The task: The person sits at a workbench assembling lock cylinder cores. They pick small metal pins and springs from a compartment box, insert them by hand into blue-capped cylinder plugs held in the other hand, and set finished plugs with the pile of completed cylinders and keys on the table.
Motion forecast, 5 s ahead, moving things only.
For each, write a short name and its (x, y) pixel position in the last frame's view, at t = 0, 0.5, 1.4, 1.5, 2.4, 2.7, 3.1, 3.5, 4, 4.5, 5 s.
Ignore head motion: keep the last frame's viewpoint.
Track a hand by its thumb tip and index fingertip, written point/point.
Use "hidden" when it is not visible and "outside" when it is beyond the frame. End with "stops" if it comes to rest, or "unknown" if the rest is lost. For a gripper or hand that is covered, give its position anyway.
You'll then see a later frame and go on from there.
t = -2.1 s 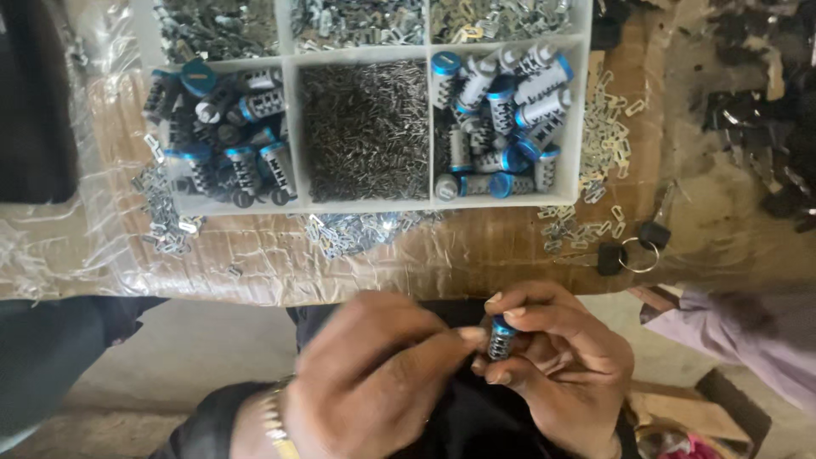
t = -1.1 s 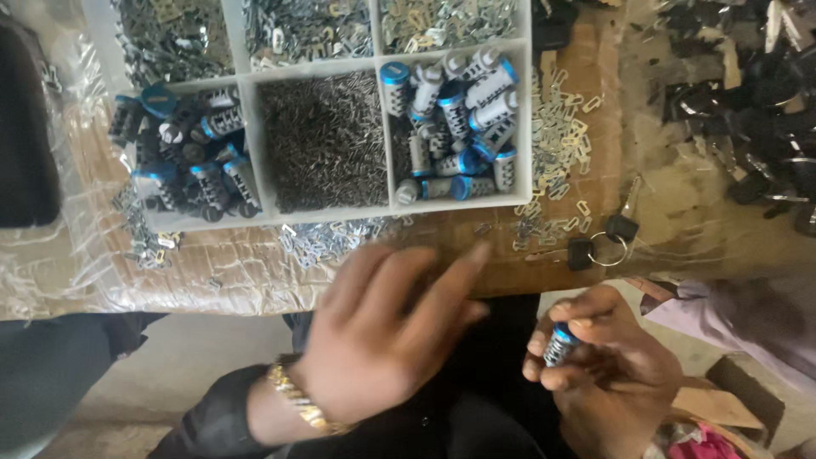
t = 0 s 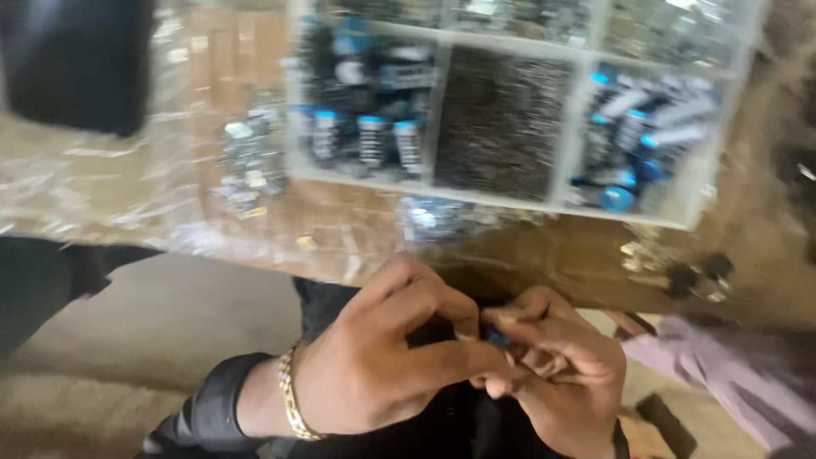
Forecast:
blue-capped cylinder plug: (496, 342) (478, 345) (529, 339) (534, 336) (642, 373) (639, 365) (605, 369) (569, 350) (504, 367) (594, 352) (557, 336)
left hand: (457, 369)/(480, 365) (317, 287)/(311, 275) (495, 343)/(515, 342) (511, 348)/(532, 341) (596, 282)/(627, 218) (565, 311)/(572, 252) (552, 307)/(557, 240) (461, 322)/(487, 304) (489, 393)/(498, 374) (503, 316)/(514, 251) (482, 303)/(508, 260)
right hand: (497, 364)/(510, 320) (490, 365)/(507, 319) (511, 360)/(534, 312) (514, 361)/(534, 316) (600, 394)/(643, 349) (597, 383)/(639, 347) (564, 399)/(603, 354) (548, 383)/(578, 338) (503, 391)/(513, 355) (580, 370)/(612, 321) (554, 369)/(577, 327)

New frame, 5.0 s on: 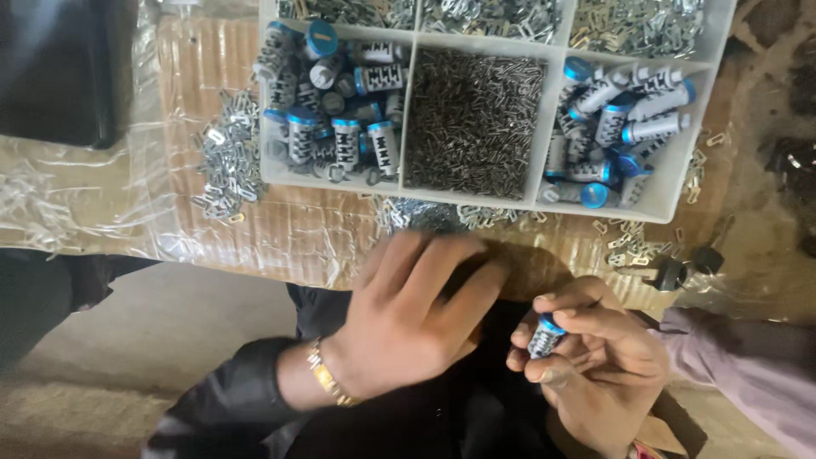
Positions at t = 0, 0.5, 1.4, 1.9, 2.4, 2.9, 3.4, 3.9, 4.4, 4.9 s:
blue-capped cylinder plug: (544, 337) (600, 351) (528, 361) (681, 343) (491, 342) (454, 152) outside stops
pair of black-headed keys on a ring: (689, 268) (689, 268) (689, 268) (608, 339) (364, 331) (427, 414) (433, 148) outside stops
blue-capped cylinder plug: hidden hidden hidden hidden hidden hidden (591, 101) (612, 56) (593, 109) (598, 102)
left hand: (471, 305)/(495, 260) (534, 270)/(573, 209) (533, 417)/(543, 317) (637, 367)/(594, 320) (428, 348)/(414, 328) (515, 403)/(524, 380) (437, 128)/(440, 114) (490, 136)/(496, 99) (521, 134)/(524, 106) (511, 134)/(502, 114)
right hand: (546, 370)/(568, 326) (581, 379)/(619, 344) (527, 375)/(528, 361) (665, 312)/(618, 297) (519, 337)/(531, 320) (493, 373)/(508, 363) (604, 104)/(598, 88) (631, 85)/(630, 29) (581, 146)/(628, 75) (578, 129)/(639, 61)

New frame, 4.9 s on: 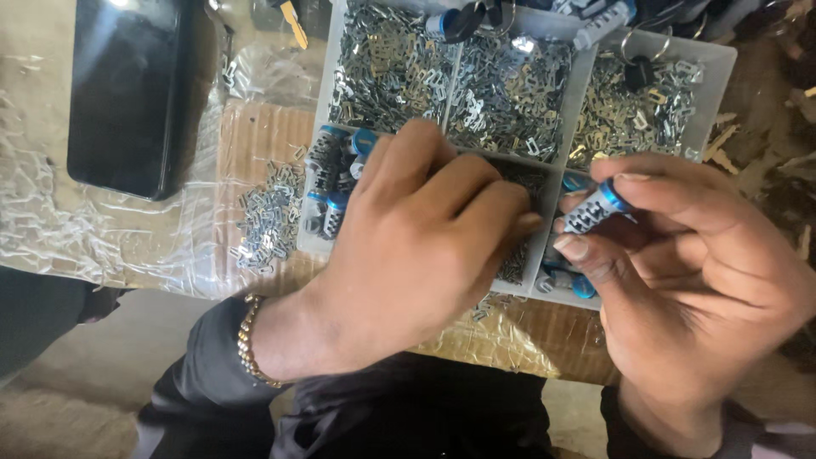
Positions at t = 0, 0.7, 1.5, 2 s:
blue-capped cylinder plug: (592, 209) (580, 217) (587, 220) (566, 229)
left hand: (515, 223)/(508, 207) (543, 240)/(537, 218) (528, 235)/(524, 215) (519, 230)/(516, 209)
right hand: (573, 228)/(627, 181) (581, 243)/(621, 187) (576, 231)/(628, 185) (568, 244)/(602, 195)

